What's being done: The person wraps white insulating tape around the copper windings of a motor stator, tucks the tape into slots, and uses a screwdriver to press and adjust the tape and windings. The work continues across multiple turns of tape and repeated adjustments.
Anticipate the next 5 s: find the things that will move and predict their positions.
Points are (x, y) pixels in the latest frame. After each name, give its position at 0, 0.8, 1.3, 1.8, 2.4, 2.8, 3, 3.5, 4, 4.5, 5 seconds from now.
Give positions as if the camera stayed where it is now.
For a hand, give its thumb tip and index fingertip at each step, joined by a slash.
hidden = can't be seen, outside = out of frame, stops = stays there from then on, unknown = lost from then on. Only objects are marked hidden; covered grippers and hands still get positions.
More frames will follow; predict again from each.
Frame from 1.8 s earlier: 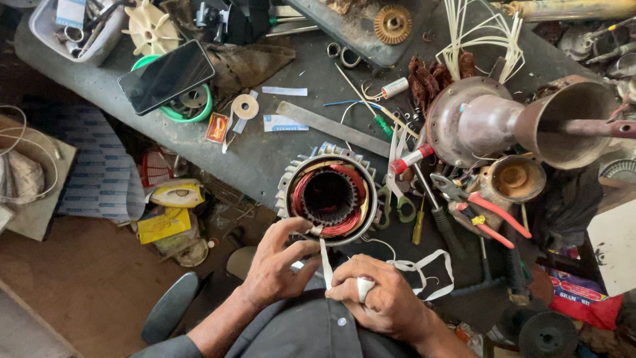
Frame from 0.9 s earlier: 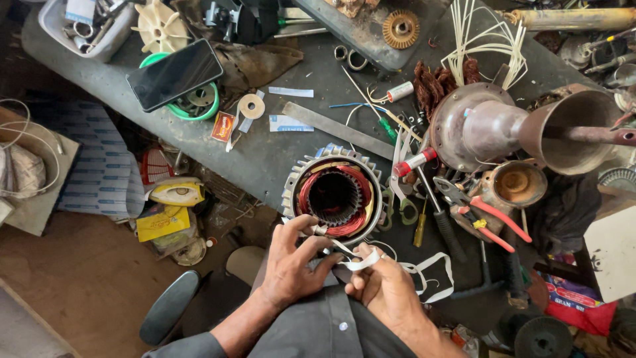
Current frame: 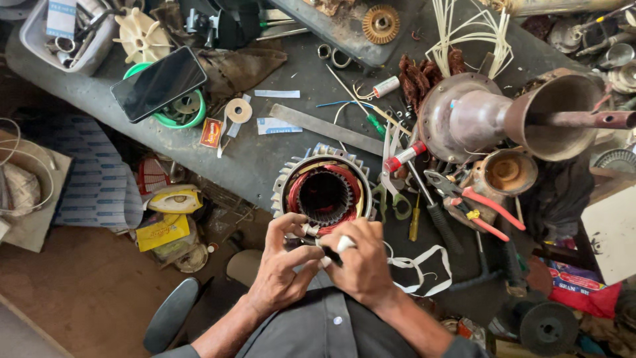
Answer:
white cloth insulating tape strip: (409, 268) (416, 268) (341, 248) (353, 245) (349, 238) (361, 264) (369, 275) (385, 198) stops
blue finned motor stator with copper windings: (324, 195) (323, 196) (323, 196) (326, 198) (325, 195) (331, 211) (338, 211) (326, 211) (328, 206) (320, 204) (324, 202)
bent white wire hook: (389, 248) (389, 248) hidden hidden hidden hidden hidden (358, 244) (389, 267) (335, 242) (347, 217)
left hand: (317, 265)/(321, 256) (322, 271)/(319, 260) (315, 244)/(320, 228) (311, 242)/(317, 240) (314, 250)/(318, 244) (324, 233)/(324, 223) (342, 251)/(342, 239) (318, 250)/(326, 251) (311, 257)/(334, 248) (320, 257)/(329, 244) (328, 254)/(334, 249)
right hand: (323, 261)/(324, 246) (328, 259)/(327, 246) (345, 236)/(340, 229) (349, 236)/(338, 231) (334, 213)/(342, 207) (343, 218)/(345, 210) (351, 226)/(357, 217) (360, 251)/(371, 241) (403, 274)/(408, 269) (350, 260)/(350, 246) (366, 223)/(372, 235)

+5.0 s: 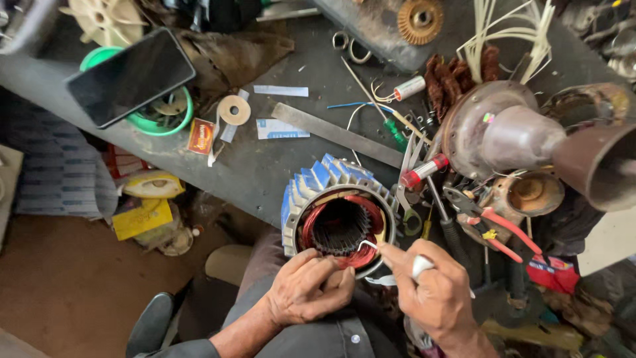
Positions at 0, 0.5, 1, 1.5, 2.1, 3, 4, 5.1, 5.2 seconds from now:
bent white wire hook: (368, 244) (351, 248) (351, 249) (350, 250) hidden hidden hidden hidden hidden
left hand: (341, 280)/(350, 279) (346, 279)/(356, 281) (346, 277)/(357, 277) (345, 282)/(358, 277) (343, 287)/(358, 283) stops
right hand: (388, 251)/(396, 267) (373, 263)/(361, 245) (375, 266)/(360, 248) (375, 261)/(358, 247) (360, 258)/(352, 253) (361, 247)/(348, 243) (355, 251)/(348, 249) (354, 242)/(351, 239) (353, 240)/(351, 239)

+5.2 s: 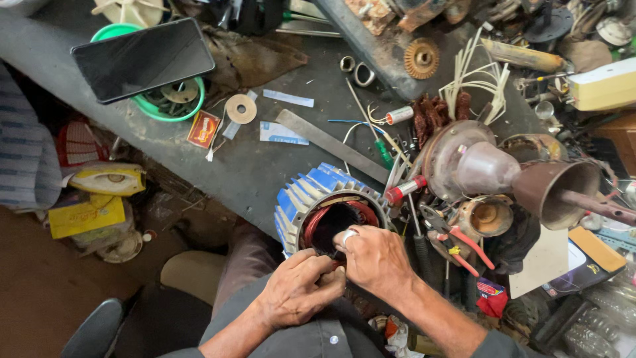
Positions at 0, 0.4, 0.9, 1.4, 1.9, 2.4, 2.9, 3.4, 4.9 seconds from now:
blue finned motor stator with copper windings: (333, 220) (335, 216) (337, 214) (336, 214) (336, 212) (333, 210) (330, 209) (334, 216) (342, 230)
left hand: (330, 289)/(342, 276) (328, 296)/(339, 284) (328, 294)/(340, 282) (327, 289)/(335, 279) (326, 293)/(335, 280) (323, 288)/(334, 277) (321, 288)/(329, 278) (309, 283)/(324, 276) (315, 280)/(325, 280)
right hand: (342, 243)/(339, 242) (345, 245)/(341, 242) (346, 244)/(339, 243) (342, 241)/(341, 239) (345, 241)/(340, 241) (339, 241)/(337, 240) (345, 240)/(332, 236) (344, 240)/(327, 238) (336, 239)/(322, 237)

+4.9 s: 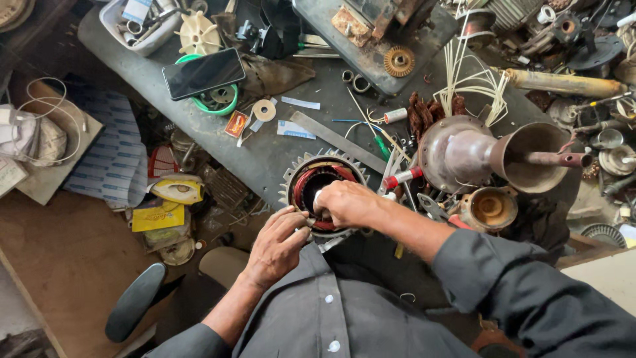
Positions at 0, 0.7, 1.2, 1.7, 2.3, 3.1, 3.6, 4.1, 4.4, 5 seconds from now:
white cloth insulating tape strip: (333, 240) (332, 245) (331, 241) (332, 243) (348, 194) (348, 194) (348, 194) (348, 194) (348, 194) (344, 188)
blue finned motor stator with copper windings: (324, 192) (324, 195) (325, 193) (322, 196) (315, 207) (318, 203) (319, 196) (302, 184) stops
small yellow-handled screwdriver: (399, 250) (399, 250) (399, 250) (399, 250) (399, 250) (399, 250) (395, 274) (319, 237) (308, 227) (328, 216)
left hand: (302, 236)/(308, 232) (301, 238)/(308, 234) (301, 238)/(309, 234) (301, 241)/(309, 232) (302, 247)/(312, 241) (303, 227)/(321, 222) (300, 230)/(318, 218) (294, 223)/(303, 212) (291, 218)/(303, 211) (290, 218)/(301, 212)
right hand: (329, 213)/(316, 211) (330, 215)/(319, 213) (331, 211)/(320, 210) (329, 214)/(320, 215) (372, 183)/(359, 174) (403, 281)/(405, 271) (390, 278)/(392, 267) (322, 237)/(328, 229) (308, 234)/(312, 230) (339, 211)/(346, 208)

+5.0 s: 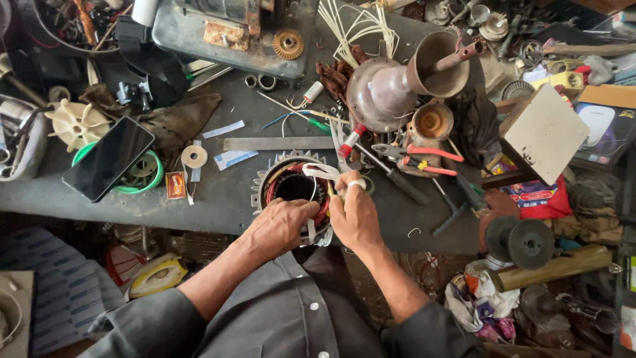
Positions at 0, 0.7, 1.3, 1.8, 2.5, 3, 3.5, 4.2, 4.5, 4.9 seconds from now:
white cloth insulating tape strip: (324, 174) (321, 178) (318, 185) (320, 187) (320, 187) (345, 185) (325, 238) (313, 227) (437, 232) (436, 255)
small yellow-handled screwdriver: (335, 204) (333, 211) (341, 208) (378, 182) stops
left hand: (305, 228)/(310, 217) (301, 228)/(310, 216) (302, 229)/(314, 215) (302, 225)/(312, 213) (299, 223)/(311, 211) (304, 227)/(311, 214) (305, 224)/(309, 211) (298, 222)/(304, 212) (296, 220)/(306, 209) (316, 217)/(315, 211)
right hand: (338, 193)/(341, 187) (344, 176)/(343, 178) (349, 162)/(346, 164) (343, 225)/(326, 209) (350, 227)/(351, 193) (370, 193)/(366, 187) (341, 234)/(343, 224) (332, 239)/(336, 230) (394, 250)/(380, 238) (454, 196)/(447, 173)

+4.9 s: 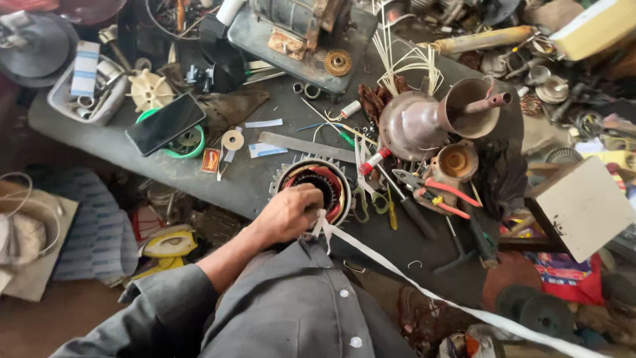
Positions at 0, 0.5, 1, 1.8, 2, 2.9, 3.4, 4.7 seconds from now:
white cloth insulating tape strip: (417, 287) (333, 235) (343, 202) (339, 239) (338, 243) (386, 228) (389, 270) (377, 240)
left hand: (315, 217)/(315, 211) (333, 208)/(321, 210) (339, 216)/(334, 212) (304, 233)/(314, 231) (302, 234)/(316, 227) (328, 241)/(317, 216) (331, 240)/(323, 221) (344, 187)/(329, 156)
right hand: (450, 235)/(450, 212) (331, 212)/(326, 185) (326, 222)/(325, 217) (317, 211)/(321, 199) (320, 207)/(319, 198) (409, 237)/(407, 236) (411, 250)/(411, 256) (381, 250)/(386, 262)

